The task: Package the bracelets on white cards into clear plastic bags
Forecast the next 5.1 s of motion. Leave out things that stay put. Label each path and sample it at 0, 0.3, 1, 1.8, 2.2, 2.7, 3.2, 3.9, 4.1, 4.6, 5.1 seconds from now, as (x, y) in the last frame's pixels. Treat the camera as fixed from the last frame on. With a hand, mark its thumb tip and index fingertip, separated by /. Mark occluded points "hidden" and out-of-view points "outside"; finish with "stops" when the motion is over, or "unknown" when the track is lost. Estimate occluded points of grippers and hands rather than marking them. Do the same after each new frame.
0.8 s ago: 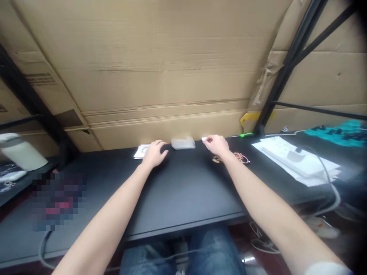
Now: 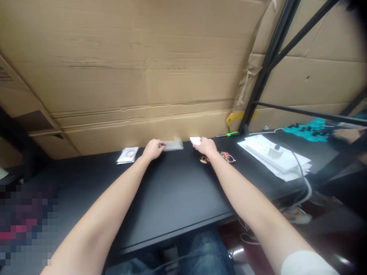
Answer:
clear plastic bag: (171, 144) (166, 136) (166, 159) (171, 167) (172, 167) (169, 168) (162, 165) (163, 166) (163, 166) (166, 163) (170, 162)
white card: (196, 141) (197, 137) (170, 153) (186, 158) (189, 159) (180, 161) (171, 161) (161, 165) (161, 165) (165, 163) (168, 162)
left hand: (165, 146)/(166, 147) (158, 133)/(160, 133) (166, 157)/(168, 159) (167, 172)/(173, 167) (167, 173)/(171, 167) (172, 173)/(175, 162) (174, 172)/(171, 151) (176, 172)/(175, 152) (175, 171)/(175, 151) stops
right hand: (194, 146)/(201, 142) (196, 139)/(203, 136) (168, 157)/(170, 137) (191, 154)/(194, 156) (194, 154)/(197, 157) (185, 156)/(188, 160) (178, 157)/(180, 159) (173, 162)/(176, 166) (172, 159)/(176, 167) (175, 161)/(179, 166) (200, 152)/(203, 153)

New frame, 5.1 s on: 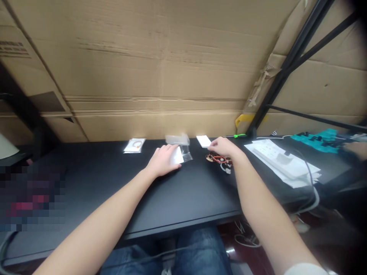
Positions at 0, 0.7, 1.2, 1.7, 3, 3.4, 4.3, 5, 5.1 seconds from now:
clear plastic bag: (177, 156) (177, 156) (177, 156) (177, 158) (171, 148) (178, 160) stops
white card: (174, 156) (175, 156) (175, 156) (176, 158) (170, 149) (178, 162) stops
black cord bracelet with gold bar: hidden (214, 153) (197, 152) (192, 162) (168, 150) (179, 159) stops
left hand: (180, 165)/(179, 146) (180, 166)/(180, 147) (180, 166)/(181, 147) (182, 168)/(183, 149) (179, 153)/(170, 137) (176, 149)/(176, 143) (173, 148)/(175, 147) (169, 147)/(173, 147) (168, 146)/(173, 147)
right hand: (208, 149)/(209, 150) (215, 149)/(217, 152) (196, 149)/(194, 152) (192, 157)/(188, 157) (180, 153)/(184, 132) (182, 150)/(182, 153) (184, 148)/(181, 146) (186, 147)/(183, 147) (187, 147)/(182, 148)

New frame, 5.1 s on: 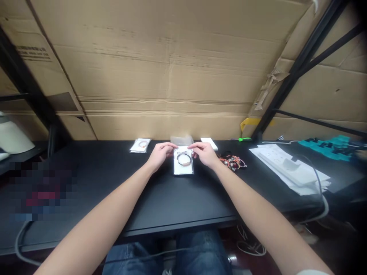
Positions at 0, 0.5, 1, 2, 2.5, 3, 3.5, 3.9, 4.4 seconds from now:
clear plastic bag: (183, 160) (184, 161) (183, 163) (182, 160) (138, 141) (141, 143) stops
white card: (183, 161) (184, 162) (183, 164) (182, 161) (138, 141) (141, 144) stops
black cord bracelet with gold bar: (183, 159) (185, 160) (184, 162) (183, 159) (139, 140) (143, 142) stops
left hand: (174, 147)/(178, 148) (181, 151)/(180, 145) (184, 156)/(182, 158) (182, 157)/(183, 156) (138, 140)/(134, 139) (135, 140)/(132, 138) (148, 148)/(143, 142) (151, 146)/(143, 136) (179, 145)/(179, 143)
right hand: (193, 149)/(188, 149) (186, 155)/(188, 157) (185, 158)/(189, 161) (191, 151)/(190, 153) (189, 156)/(189, 158) (191, 154)/(192, 157) (190, 155)/(191, 158) (192, 151)/(194, 155) (207, 146)/(214, 145)

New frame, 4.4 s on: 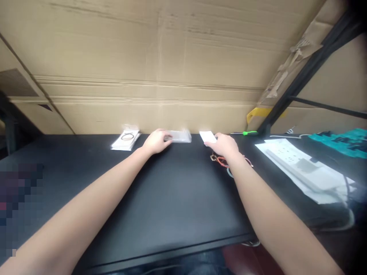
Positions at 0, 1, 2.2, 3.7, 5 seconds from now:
clear plastic bag: (178, 135) (174, 124) (177, 159) (170, 162) (169, 159)
white card: (208, 137) (213, 130) (195, 151) (183, 155) (169, 159)
left hand: (172, 141)/(172, 138) (168, 122)/(170, 123) (176, 165)/(178, 161) (181, 171)/(180, 149) (180, 166)/(180, 146)
right hand: (207, 142)/(215, 140) (212, 135)/(221, 130) (203, 143)/(205, 152) (191, 148)/(198, 159) (183, 158)/(184, 164)

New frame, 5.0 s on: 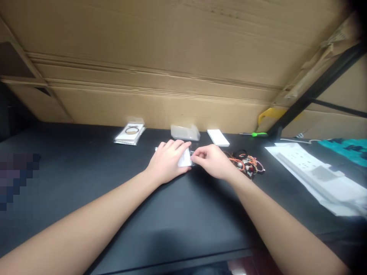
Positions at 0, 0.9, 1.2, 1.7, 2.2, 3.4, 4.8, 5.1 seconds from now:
clear plastic bag: (178, 157) (186, 154) (186, 154) (184, 152) (185, 153) (187, 155) (188, 145) (192, 163)
white card: (178, 157) (181, 154) (181, 154) (179, 152) (180, 153) (186, 155) (187, 146) (192, 164)
black bracelet with square charm: (226, 157) (226, 157) (226, 157) (202, 162) (209, 160) (192, 155) (183, 148) (190, 159)
left hand: (190, 166)/(191, 144) (189, 165)/(188, 141) (188, 165)/(188, 142) (187, 162)/(185, 140) (186, 163)/(185, 141) (192, 167)/(193, 145) (196, 160)/(181, 128) (187, 148)/(189, 146)
right hand: (194, 158)/(195, 163) (218, 143)/(216, 149) (226, 158)/(224, 155) (206, 154)/(205, 147) (207, 157)/(207, 159) (197, 155)/(198, 157) (193, 152)/(195, 138) (196, 150)/(193, 143)

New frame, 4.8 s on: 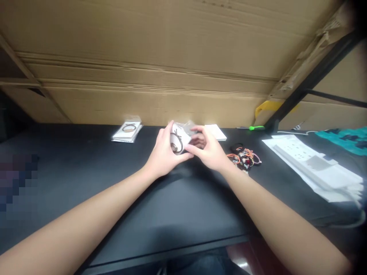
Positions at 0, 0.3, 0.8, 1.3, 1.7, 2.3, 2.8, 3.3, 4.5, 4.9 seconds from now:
clear plastic bag: (179, 138) (184, 156) (181, 155) (179, 152) (159, 124) (126, 129) stops
white card: (179, 139) (184, 156) (181, 156) (179, 153) (159, 124) (126, 130) stops
black bracelet with square charm: (177, 142) (184, 153) (182, 154) (181, 151) (160, 122) (125, 126) stops
clear plastic bag: hidden hidden hidden hidden hidden hidden hidden (182, 128) (186, 148) (180, 148)
white card: hidden hidden hidden hidden hidden hidden hidden (214, 130) (177, 139) (182, 148)
left hand: (191, 154)/(175, 123) (182, 142)/(184, 141) (179, 145)/(180, 143) (181, 145)/(183, 141) (157, 126)/(156, 119) (135, 130)/(120, 123) (144, 127)/(136, 115) (177, 132)/(176, 133) (177, 142)/(180, 138) (181, 151)/(186, 148)
right hand: (188, 146)/(189, 132) (190, 144)/(187, 137) (191, 145)/(188, 141) (188, 145)/(192, 153) (192, 143)/(191, 149) (192, 148)/(192, 154) (199, 141)/(199, 146) (211, 137)/(222, 133) (185, 150)/(196, 117) (185, 149)/(186, 130)

